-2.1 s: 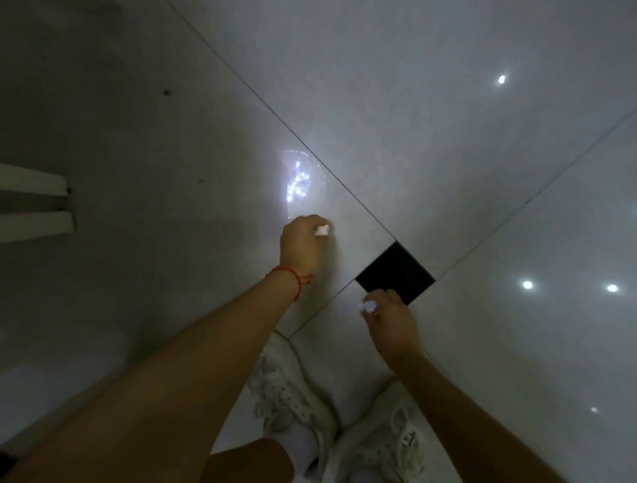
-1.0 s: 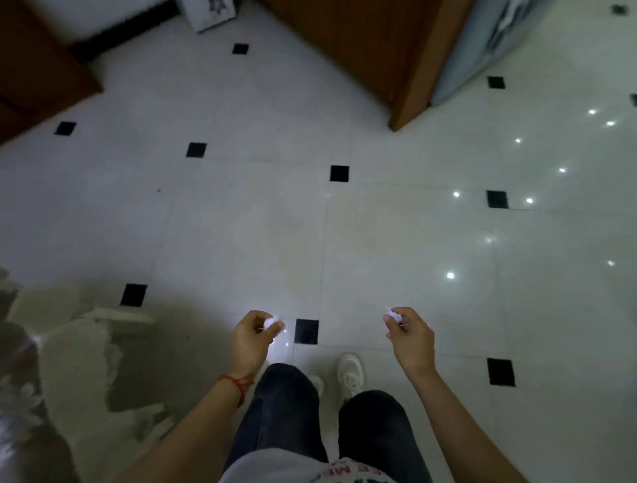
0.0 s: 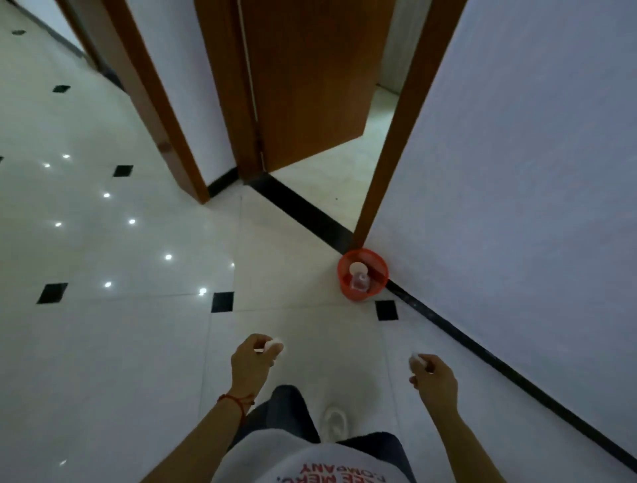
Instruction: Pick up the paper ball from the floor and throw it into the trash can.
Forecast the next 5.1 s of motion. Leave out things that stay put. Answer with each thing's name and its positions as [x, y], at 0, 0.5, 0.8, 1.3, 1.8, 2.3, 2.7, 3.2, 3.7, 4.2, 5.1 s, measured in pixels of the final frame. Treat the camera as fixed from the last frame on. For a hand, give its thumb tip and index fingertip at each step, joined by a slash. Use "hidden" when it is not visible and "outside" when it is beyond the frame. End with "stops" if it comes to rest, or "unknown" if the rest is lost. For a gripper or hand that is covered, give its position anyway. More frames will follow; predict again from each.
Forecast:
small crumpled white paper ball: [274, 346] [296, 263] [318, 230] [340, 263] [356, 260] [353, 260] [353, 260] hidden hidden hidden hidden
small crumpled white paper ball: [418, 361] [410, 272] [397, 247] [387, 252] [381, 245] [379, 241] hidden hidden hidden hidden hidden
left hand: [280, 346]/[275, 345] [304, 254]/[301, 251] [327, 220]/[327, 216] [348, 253]/[345, 252] [361, 247]/[358, 250] [356, 240]/[353, 243] [352, 235]/[348, 242] [382, 273]/[378, 278] [405, 347]/[398, 348] [463, 346]/[451, 345] [433, 407]/[428, 407]
right hand: [413, 358]/[409, 361] [405, 285]/[401, 289] [392, 266]/[390, 269] [382, 263]/[382, 267] [379, 256]/[381, 259] [393, 271]/[393, 276] [415, 298]/[413, 304] [368, 406]/[365, 404] outside outside [404, 453]/[404, 463]

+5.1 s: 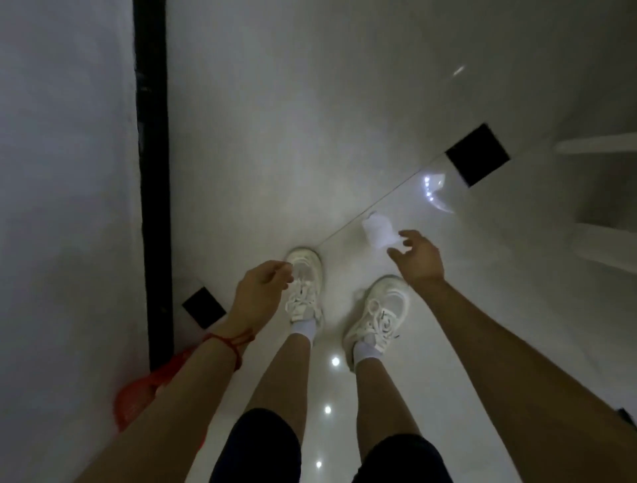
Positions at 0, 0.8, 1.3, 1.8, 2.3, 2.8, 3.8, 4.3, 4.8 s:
large white tissue piece: [380, 230] [374, 231] [445, 141] hidden hidden hidden hidden hidden hidden
left hand: [287, 264]/[294, 266] [293, 265]/[300, 268] [146, 219]/[172, 218] unknown
right hand: [387, 251]/[398, 235] [375, 234]/[380, 242] [436, 161]/[448, 201] unknown

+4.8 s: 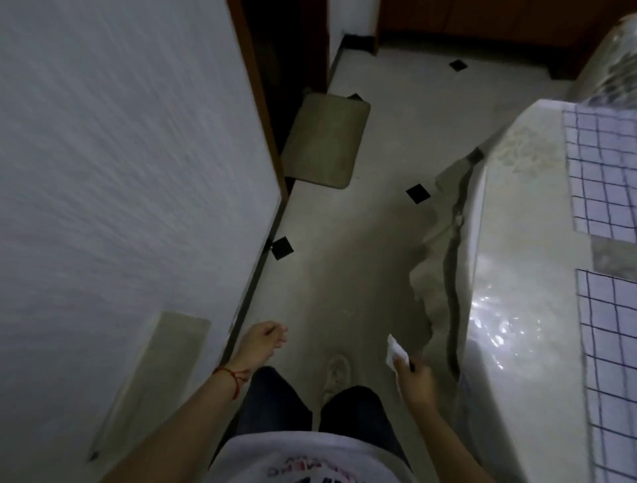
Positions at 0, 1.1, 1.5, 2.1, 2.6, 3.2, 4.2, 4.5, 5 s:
large white tissue piece: [396, 354] [367, 326] [371, 331] [356, 318] [349, 279] [367, 288] outside outside outside
small crumpled white paper ball: [349, 312] [349, 312] [348, 308] [320, 294] [291, 265] [288, 247] outside outside outside
left hand: [282, 325]/[289, 328] [342, 310]/[335, 307] [348, 310]/[346, 307] [322, 291]/[323, 297] [291, 264]/[295, 262] [291, 244]/[295, 248] outside outside outside
right hand: [391, 350]/[385, 347] [364, 324]/[362, 326] [367, 330]/[366, 333] [353, 316]/[351, 324] [347, 281]/[342, 291] [363, 290]/[355, 305] outside outside outside

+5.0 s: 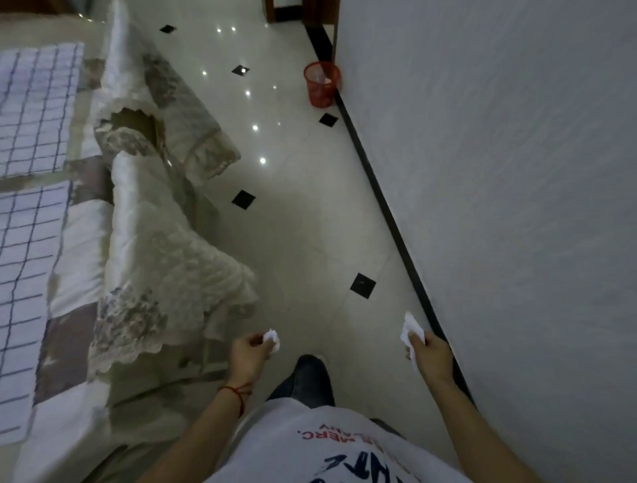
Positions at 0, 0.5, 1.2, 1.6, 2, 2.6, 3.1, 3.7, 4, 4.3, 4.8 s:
large white tissue piece: [412, 333] [416, 225] [353, 80] [347, 52] [340, 14] [331, 25] [329, 72] [326, 71] [326, 71] [326, 71] hidden
small crumpled white paper ball: [272, 341] [294, 165] [251, 70] [263, 0] outside outside [306, 47] hidden hidden hidden hidden
left hand: [276, 334]/[280, 343] [295, 162]/[299, 167] [253, 68]/[255, 74] outside/[265, 2] outside outside [307, 47]/[305, 52] [305, 40]/[303, 47] [284, 17]/[284, 26] outside/[261, 3] outside/[217, 8]
right hand: [409, 336]/[404, 350] [413, 212]/[412, 214] [348, 59]/[347, 57] [342, 29]/[342, 30] outside [326, 4]/[325, 4] [325, 53]/[327, 59] [327, 49]/[327, 56] [326, 24]/[325, 28] outside outside

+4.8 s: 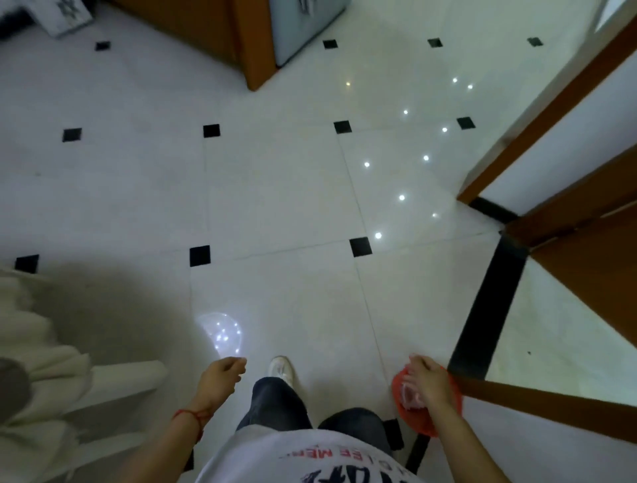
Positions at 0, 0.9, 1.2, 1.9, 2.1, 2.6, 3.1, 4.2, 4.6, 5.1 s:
left hand: [243, 358]/[245, 361] [104, 206]/[112, 210] [74, 197]/[85, 199] outside outside outside outside outside outside outside
right hand: [410, 358]/[403, 362] [241, 152]/[248, 162] [165, 106]/[171, 115] [76, 52]/[86, 62] [21, 31]/[32, 41] outside outside outside outside outside

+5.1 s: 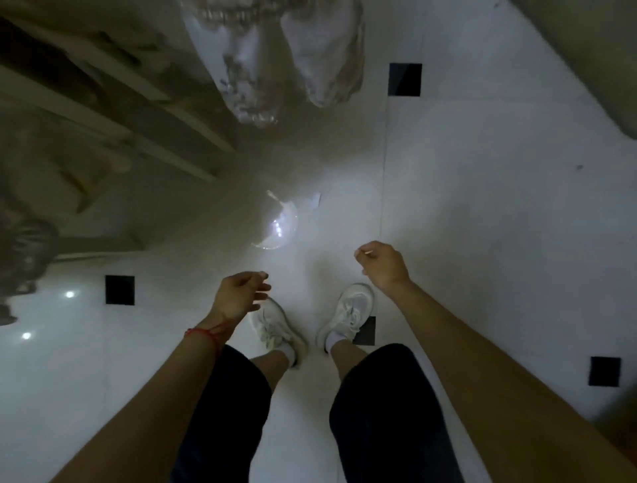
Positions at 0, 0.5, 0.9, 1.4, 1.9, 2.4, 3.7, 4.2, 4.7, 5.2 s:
small white paper scrap: [316, 200] [316, 200] [315, 209] [326, 224] [328, 274] [215, 448] outside outside outside outside
left hand: [265, 271]/[270, 275] [259, 250]/[265, 250] [258, 253]/[264, 252] [239, 273]/[247, 274] [190, 353]/[207, 343] outside outside outside outside outside
right hand: [353, 253]/[355, 254] [308, 207]/[313, 193] [315, 209]/[317, 206] [323, 223]/[325, 220] [325, 275]/[322, 268] [208, 456]/[218, 447] outside outside outside outside

